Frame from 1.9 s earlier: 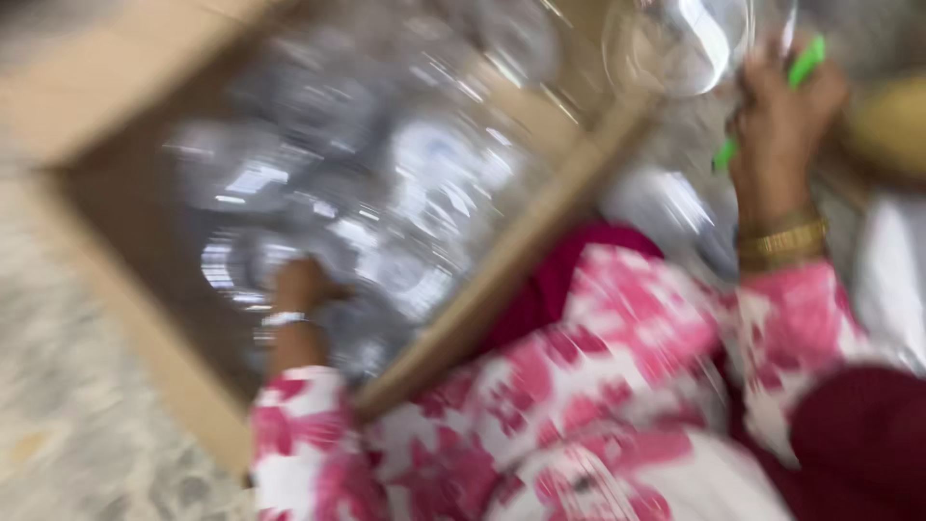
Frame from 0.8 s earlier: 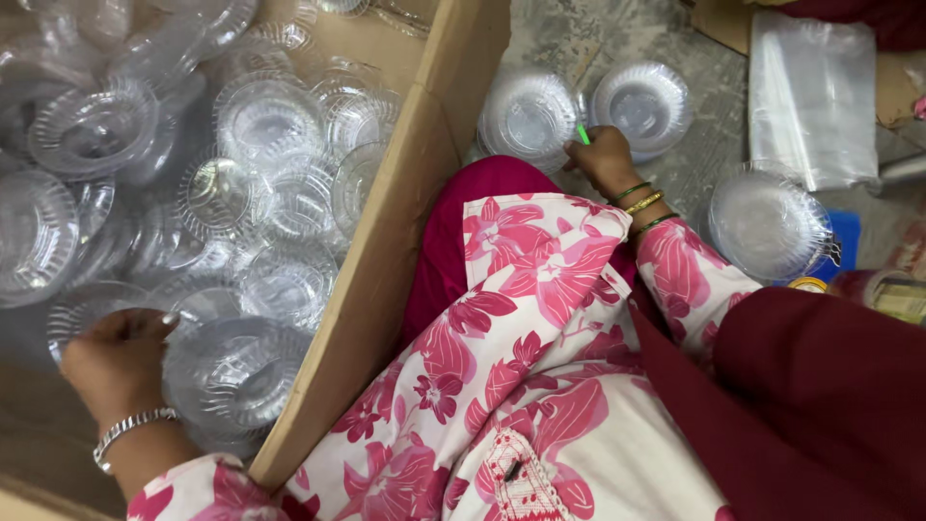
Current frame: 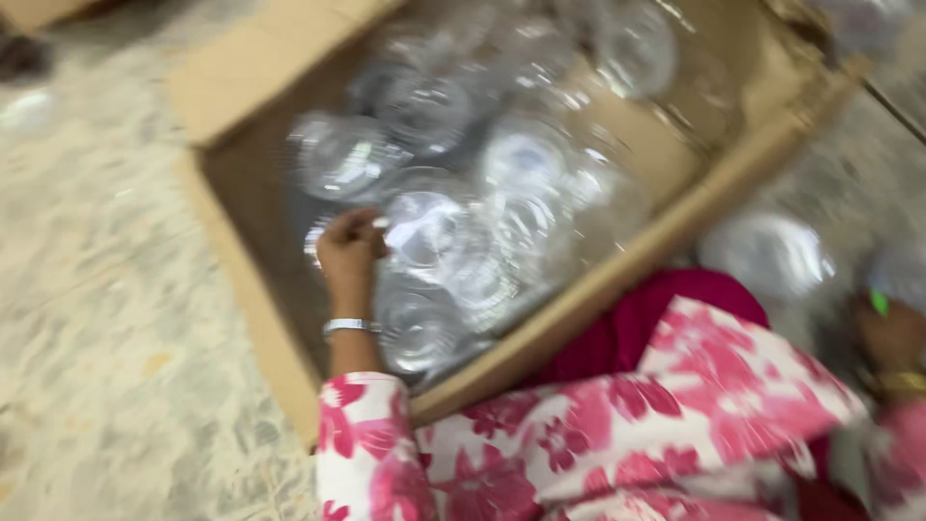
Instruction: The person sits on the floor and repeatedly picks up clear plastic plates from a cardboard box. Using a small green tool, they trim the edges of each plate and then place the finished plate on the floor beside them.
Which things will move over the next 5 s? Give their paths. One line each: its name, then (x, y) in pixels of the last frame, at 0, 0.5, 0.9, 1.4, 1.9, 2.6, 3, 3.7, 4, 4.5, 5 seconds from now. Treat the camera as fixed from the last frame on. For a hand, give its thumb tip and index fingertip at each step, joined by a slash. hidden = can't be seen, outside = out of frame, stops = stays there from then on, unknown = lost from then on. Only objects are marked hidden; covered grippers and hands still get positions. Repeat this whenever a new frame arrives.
small green trimming tool: (880, 304) (807, 107) (508, 201) outside (851, 247) (552, 190) (615, 176) (816, 297) (837, 246) (662, 212) (639, 213)
clear plastic plate: (431, 232) (450, 186) (452, 181) (907, 173) (898, 300) (905, 297) (905, 297) (905, 297) (905, 297) hidden hidden
clear plastic plate: hidden hidden hidden hidden (433, 254) (472, 199) (503, 161) (739, 270) (770, 266) stops
clear plastic plate: hidden hidden hidden hidden hidden hidden hidden hidden hidden (536, 203) (518, 197)
left hand: (372, 226)/(375, 211) (388, 188)/(384, 184) (362, 206)/(363, 197) (388, 302)/(372, 279) (395, 234)/(400, 226) (409, 206)/(417, 195) (398, 229)/(404, 225) unknown
right hand: (849, 279)/(852, 313) (750, 101)/(759, 96) (461, 206)/(464, 202) (884, 231)/(886, 225) (808, 238)/(812, 252) (523, 200)/(522, 202) (578, 175)/(581, 175) (802, 295)/(822, 304) (818, 240)/(828, 233) (614, 214)/(604, 208) (589, 214)/(586, 201)

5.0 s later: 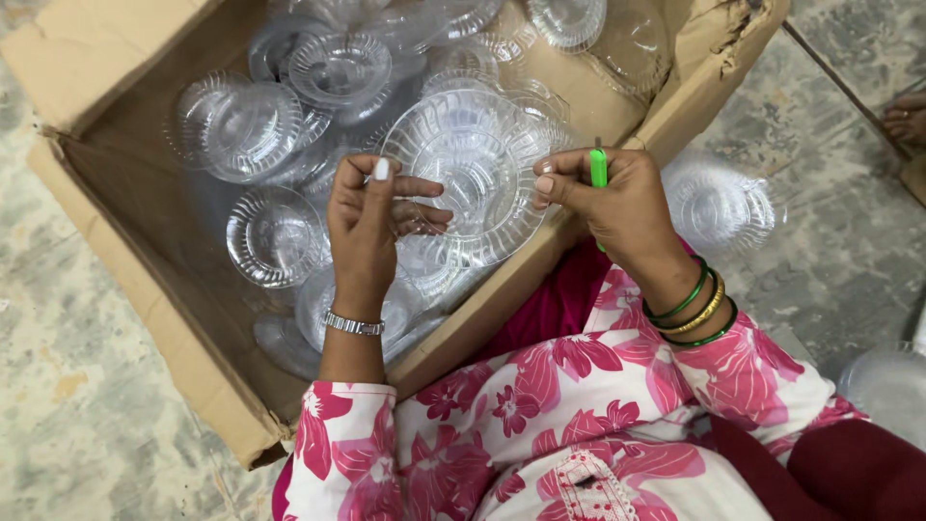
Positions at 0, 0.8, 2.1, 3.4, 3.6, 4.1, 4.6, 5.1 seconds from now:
small green trimming tool: (599, 177) (872, 232) (639, 174) (469, 91) (453, 126) (420, 129) (421, 141) (447, 150)
clear plastic plate: (466, 174) (763, 209) (746, 206) hidden hidden hidden hidden hidden
clear plastic plate: hidden hidden (489, 161) (705, 159) stops
clear plastic plate: hidden hidden hidden (430, 220) (440, 210) (437, 212) (429, 223) (400, 209)
left hand: (376, 172)/(390, 175) (348, 280)/(335, 272) (335, 173)/(353, 168) (411, 156)/(421, 172) (414, 156)/(423, 169) (406, 143)/(418, 158) (405, 153)/(414, 169) (380, 157)/(390, 167)
right hand: (546, 182)/(541, 168) (831, 229)/(831, 230) (586, 167)/(583, 151) (445, 113)/(438, 123) (437, 102)/(448, 148) (408, 110)/(439, 139) (410, 124)/(439, 153) (430, 135)/(457, 164)

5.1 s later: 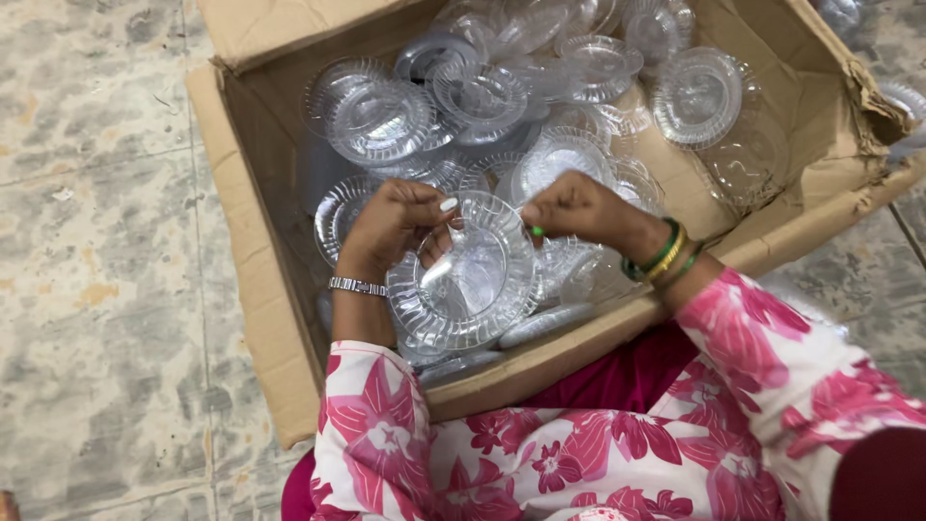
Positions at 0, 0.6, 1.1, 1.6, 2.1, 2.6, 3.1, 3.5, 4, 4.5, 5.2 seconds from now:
small green trimming tool: (537, 230) (516, 227) (528, 207) (539, 235) (529, 231) (539, 187) (557, 179) (522, 229) (517, 233) (560, 180) (530, 203)
clear plastic plate: (463, 271) (479, 298) (480, 284) (458, 229) (456, 203) (478, 210) (477, 201) (440, 174) (456, 180) (508, 251) (492, 266)
left hand: (462, 212)/(468, 224) (483, 225)/(482, 242) (472, 211)/(477, 226) (430, 176)/(439, 190) (425, 160)/(437, 174) (441, 164)/(454, 180) (433, 159)/(448, 170) (404, 154)/(420, 160) (417, 156)/(429, 161) (478, 186)/(487, 201) (467, 199)/(472, 218)
right hand: (527, 212)/(540, 246) (513, 209)/(520, 242) (531, 186)/(526, 228) (541, 217)/(539, 241) (537, 208)/(532, 233) (547, 176)/(536, 206) (568, 154)/(548, 193) (534, 207)/(526, 225) (533, 216)/(526, 223) (562, 151)/(548, 197) (531, 187)/(530, 218)

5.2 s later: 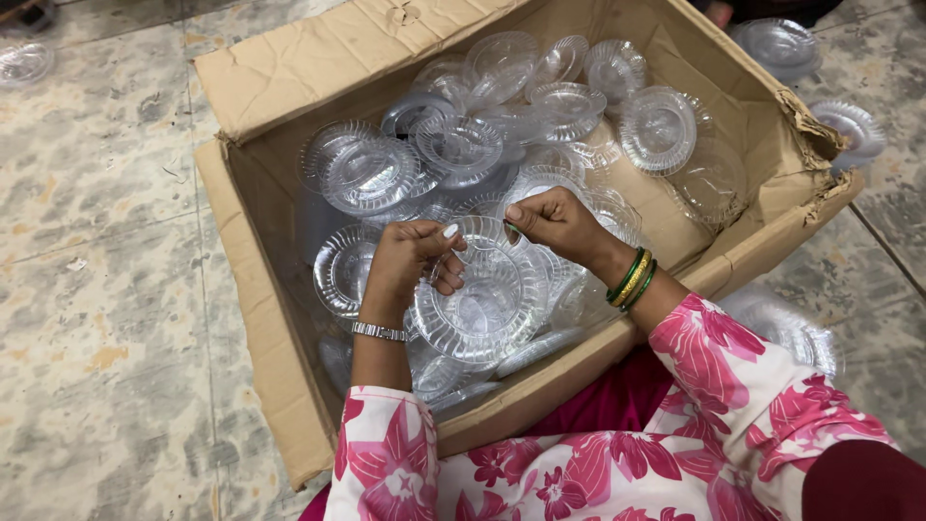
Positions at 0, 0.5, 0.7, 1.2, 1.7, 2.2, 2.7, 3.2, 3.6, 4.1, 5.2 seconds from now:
small green trimming tool: (512, 229) (512, 228) (513, 232) (534, 204) (507, 237) (497, 253) (510, 255) (497, 250) (514, 263) (497, 244) (495, 239)
clear plastic plate: (482, 289) (480, 291) (475, 299) (492, 273) (484, 312) (474, 323) (461, 300) (466, 309) (450, 287) (467, 302) (466, 290)
left hand: (453, 229)/(460, 246) (452, 233)/(462, 245) (451, 235)/(460, 247) (459, 230)/(468, 226) (481, 243)/(483, 262) (476, 253)/(479, 273) (451, 244)/(457, 253) (467, 247)/(472, 262) (442, 236)/(450, 246) (460, 239)/(466, 254) (449, 229)/(457, 247)
right hand: (510, 213)/(514, 242) (507, 211)/(513, 247) (507, 214)/(515, 249) (504, 219)/(507, 223) (500, 213)/(510, 250) (492, 237)/(507, 269) (503, 231)/(513, 266) (493, 234)/(505, 264) (503, 236)/(512, 269) (494, 229)/(501, 263) (494, 220)/(498, 255)

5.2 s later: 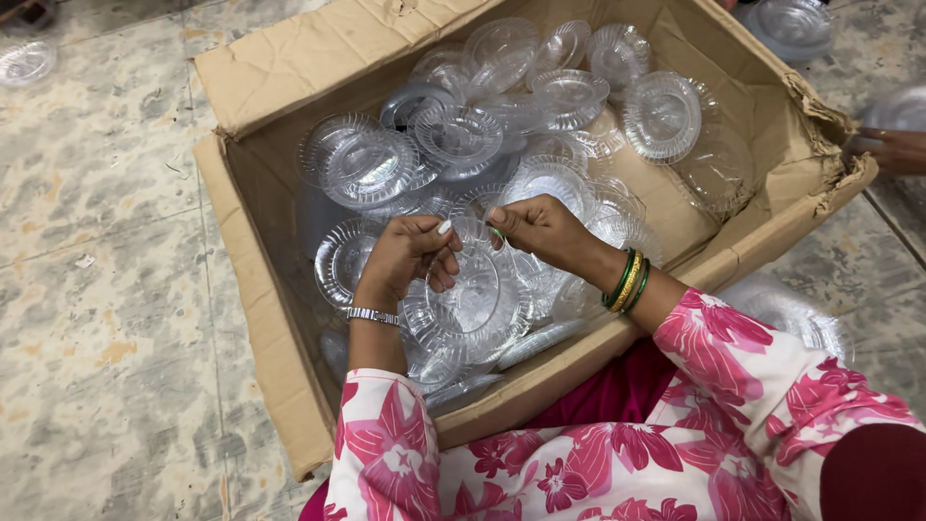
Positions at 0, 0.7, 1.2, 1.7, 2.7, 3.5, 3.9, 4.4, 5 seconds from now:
small green trimming tool: (496, 233) (492, 231) (502, 248) (494, 231) (516, 219) (862, 393) (858, 223) (477, 224) (499, 200)
clear plastic plate: (466, 287) (457, 284) (439, 264) (453, 271) (453, 241) (772, 347) (800, 311) stops
left hand: (448, 223)/(457, 242) (440, 220)/(449, 236) (416, 209)/(429, 225) (434, 212)/(443, 232) (389, 209)/(416, 208) (436, 332)/(409, 315) (461, 329)/(431, 302) (445, 310)/(431, 288) (450, 264)/(445, 247)
right hand: (495, 213)/(499, 249) (493, 218)/(496, 250) (500, 231)/(502, 262) (496, 214)/(499, 247) (484, 223)/(492, 214) (850, 381)/(867, 382) (803, 211)/(802, 201) (461, 235)/(469, 238) (482, 215)/(495, 227)

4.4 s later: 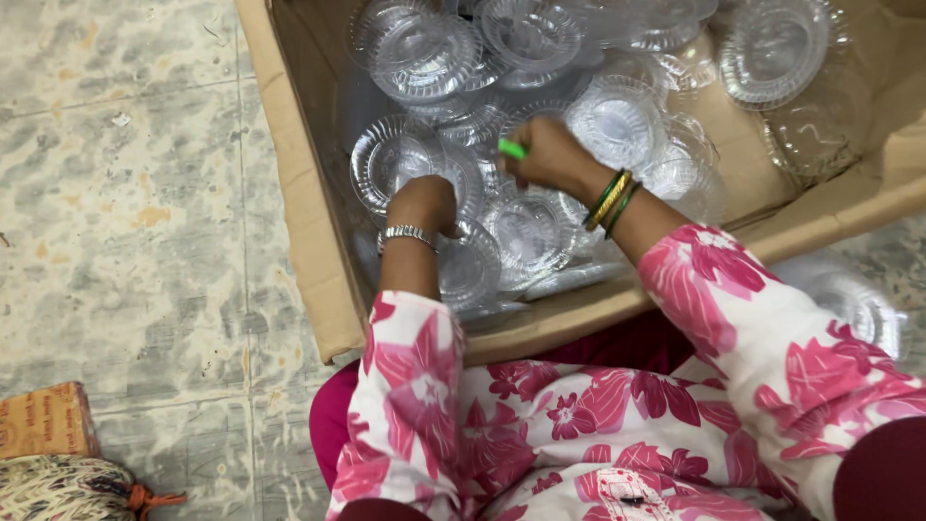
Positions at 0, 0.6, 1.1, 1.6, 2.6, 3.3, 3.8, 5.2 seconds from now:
small green trimming tool: (512, 149) (541, 127) (610, 117) (638, 65) (646, 71) (691, 57) (625, 51) hidden
clear plastic plate: hidden (500, 214) (512, 115) (525, 24) (537, 61) outside (509, 80) hidden
clear plastic plate: hidden (501, 220) (511, 125) (505, 107) (532, 127) (493, 92) (510, 114) (446, 106)
left hand: (462, 236)/(451, 211) (475, 189)/(473, 170) (455, 90)/(464, 107) (450, 91)/(459, 92) (458, 79)/(492, 82) (451, 100)/(429, 55) (457, 78)/(449, 48) (415, 120)/(382, 76)
right hand: (493, 159)/(500, 164) (520, 141)/(530, 157) (563, 103)/(570, 98) (605, 54)/(608, 21) (603, 31)/(604, 32) outside (572, 62)/(582, 50) unknown

